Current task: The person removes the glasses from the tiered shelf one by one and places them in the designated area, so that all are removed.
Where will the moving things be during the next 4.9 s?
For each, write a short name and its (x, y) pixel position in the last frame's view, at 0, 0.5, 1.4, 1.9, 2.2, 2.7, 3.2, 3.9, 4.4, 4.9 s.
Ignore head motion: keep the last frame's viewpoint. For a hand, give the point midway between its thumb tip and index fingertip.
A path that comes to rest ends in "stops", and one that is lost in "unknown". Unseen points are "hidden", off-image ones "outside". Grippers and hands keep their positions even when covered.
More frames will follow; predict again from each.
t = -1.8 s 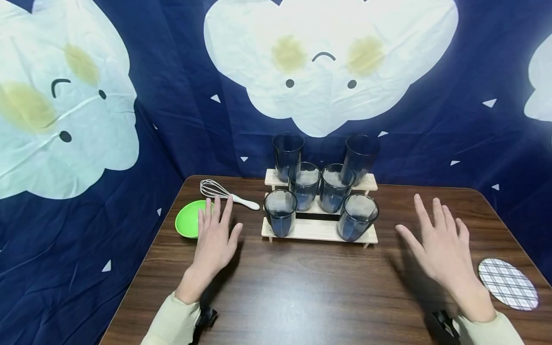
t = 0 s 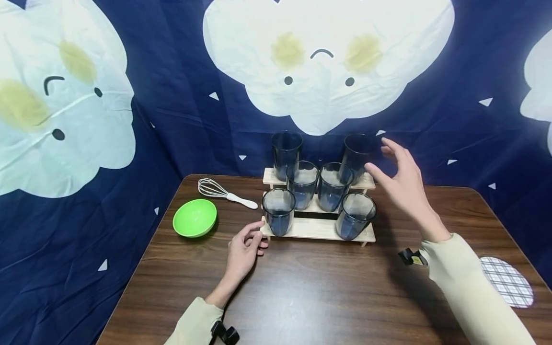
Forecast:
dark blue tinted glass: (355, 158) (355, 158) (356, 158) (370, 156) (383, 155) (401, 164) (408, 176) (398, 189) stops
right hand: (369, 152) (357, 138) (350, 144) (366, 140) (380, 139) (401, 146) (405, 162) (396, 177) (393, 179) (392, 181)

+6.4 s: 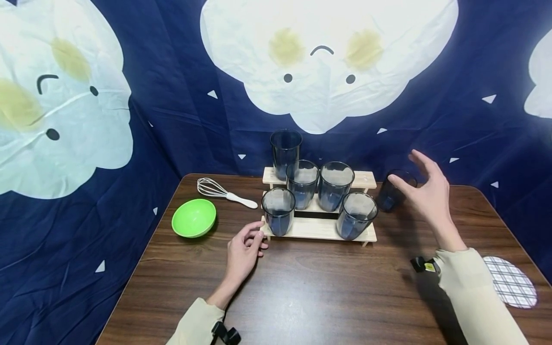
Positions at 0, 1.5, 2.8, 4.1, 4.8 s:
dark blue tinted glass: (335, 186) (335, 186) (334, 186) (340, 170) (353, 156)
right hand: (396, 163) (339, 167) (328, 175) (334, 157) (349, 140)

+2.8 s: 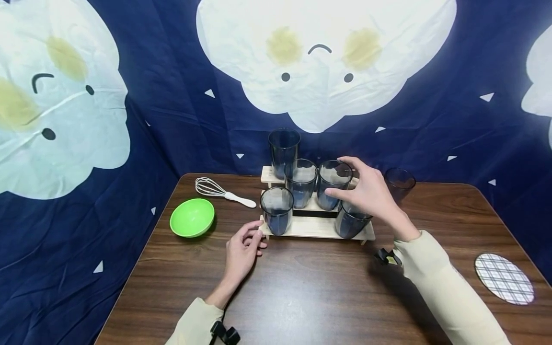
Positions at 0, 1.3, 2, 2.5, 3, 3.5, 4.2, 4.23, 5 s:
dark blue tinted glass: (333, 185) (338, 169) (351, 155) (367, 152) (393, 154) (419, 160) (448, 169) (448, 170) (438, 184)
right hand: (326, 174) (333, 156) (347, 139) (366, 134) (394, 136) (424, 142) (452, 152) (452, 153) (440, 172)

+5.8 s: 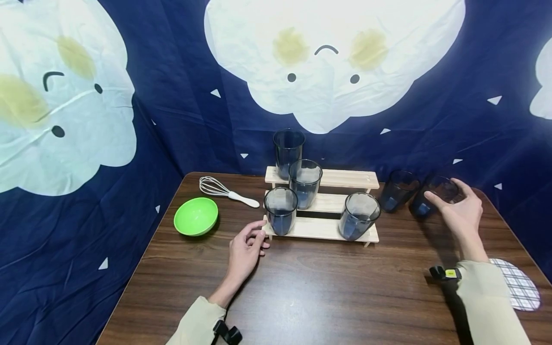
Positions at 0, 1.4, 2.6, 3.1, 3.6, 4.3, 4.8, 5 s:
dark blue tinted glass: (359, 216) (359, 216) (359, 216) (359, 216) (359, 216) (386, 210) (424, 204) (436, 202)
right hand: (434, 184) (437, 177) (371, 199) (352, 207) (353, 207) (383, 201) (424, 191) (440, 190)

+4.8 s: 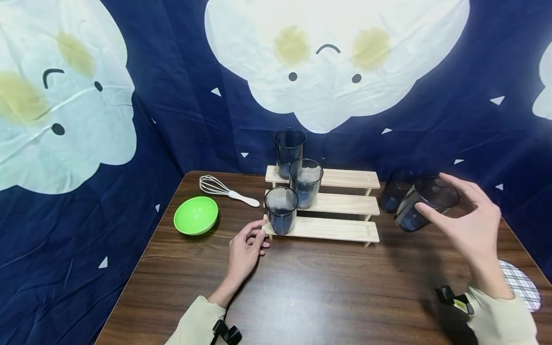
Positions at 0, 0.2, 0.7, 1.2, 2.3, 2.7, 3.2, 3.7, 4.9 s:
dark blue tinted glass: (425, 204) (437, 203) (470, 202) (483, 203) (471, 206) (468, 204) (464, 200) stops
right hand: (425, 191) (441, 191) (476, 188) (491, 189) (476, 194) (475, 194) (472, 188) (479, 185) (420, 153)

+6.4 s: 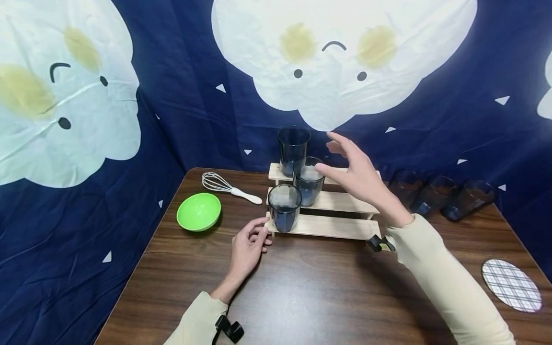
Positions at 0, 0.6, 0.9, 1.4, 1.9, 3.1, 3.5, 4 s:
dark blue tinted glass: (293, 150) (293, 150) (293, 150) (294, 150) (294, 151) (325, 134) (339, 136) (356, 147)
right hand: (315, 149) (295, 137) (287, 133) (284, 136) (284, 137) (316, 121) (332, 121) (348, 131)

